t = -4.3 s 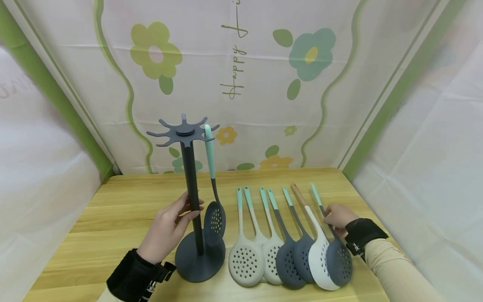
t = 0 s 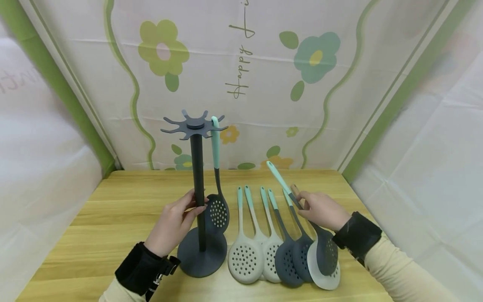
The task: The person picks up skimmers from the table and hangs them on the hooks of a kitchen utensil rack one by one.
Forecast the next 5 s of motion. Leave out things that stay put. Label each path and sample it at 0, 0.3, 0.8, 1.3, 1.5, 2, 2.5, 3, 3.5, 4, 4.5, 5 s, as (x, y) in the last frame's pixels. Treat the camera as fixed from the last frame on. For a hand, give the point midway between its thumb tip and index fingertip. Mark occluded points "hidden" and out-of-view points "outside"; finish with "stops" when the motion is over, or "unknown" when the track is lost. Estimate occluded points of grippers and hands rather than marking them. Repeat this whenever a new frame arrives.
dark gray skimmer with mint handle: (310, 221) (309, 220) (306, 219) (304, 218) (303, 218) (300, 217) (295, 214) (290, 213) (286, 210) (282, 206) (278, 203) (275, 200)
right hand: (299, 210) (297, 210) (294, 201) (292, 202) (292, 203) (289, 207) (285, 206) (283, 209) (281, 206) (277, 204) (274, 201) (272, 199)

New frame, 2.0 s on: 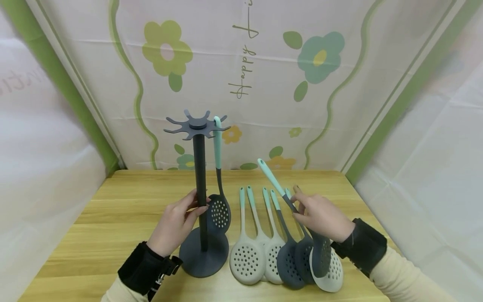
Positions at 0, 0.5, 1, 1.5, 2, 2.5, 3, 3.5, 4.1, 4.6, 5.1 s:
dark gray skimmer with mint handle: (303, 218) (297, 215) (292, 214) (288, 211) (284, 207) (280, 204) (277, 201) (275, 199) (273, 194) (271, 190) (265, 186)
right hand: (292, 209) (288, 207) (285, 210) (283, 208) (279, 205) (276, 202) (274, 200) (272, 198) (270, 194) (269, 190) (263, 187)

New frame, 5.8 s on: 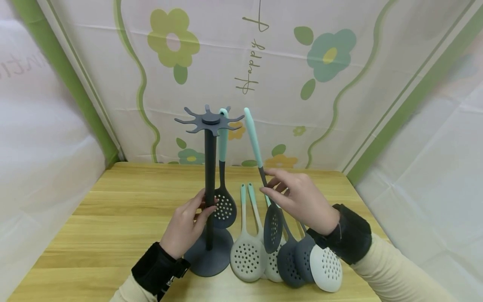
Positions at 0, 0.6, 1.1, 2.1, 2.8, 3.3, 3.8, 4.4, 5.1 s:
dark gray skimmer with mint handle: (265, 183) (263, 184) (260, 185) (252, 187) (247, 185) (243, 181) (240, 179) (236, 178) (235, 178)
right hand: (262, 184) (259, 185) (256, 186) (249, 189) (245, 192) (241, 189) (238, 187) (233, 187) (233, 188)

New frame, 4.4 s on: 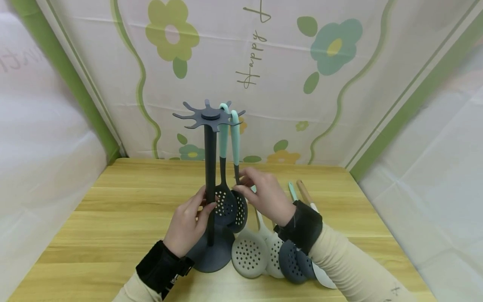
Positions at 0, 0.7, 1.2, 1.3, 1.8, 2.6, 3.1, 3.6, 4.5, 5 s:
right hand: (234, 184) (234, 185) (236, 185) (237, 186) (246, 190) (257, 195) (265, 197) (271, 199) (280, 202) (283, 203)

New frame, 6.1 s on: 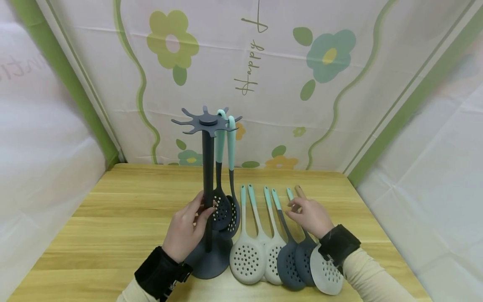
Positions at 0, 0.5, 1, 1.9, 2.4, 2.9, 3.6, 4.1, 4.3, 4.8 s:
white skimmer with wooden handle: (323, 263) (323, 263) (323, 263) (323, 263) (323, 263) (326, 240) stops
right hand: (288, 213) (291, 215) (295, 222) (302, 222) (307, 219) (313, 219) (317, 226) stops

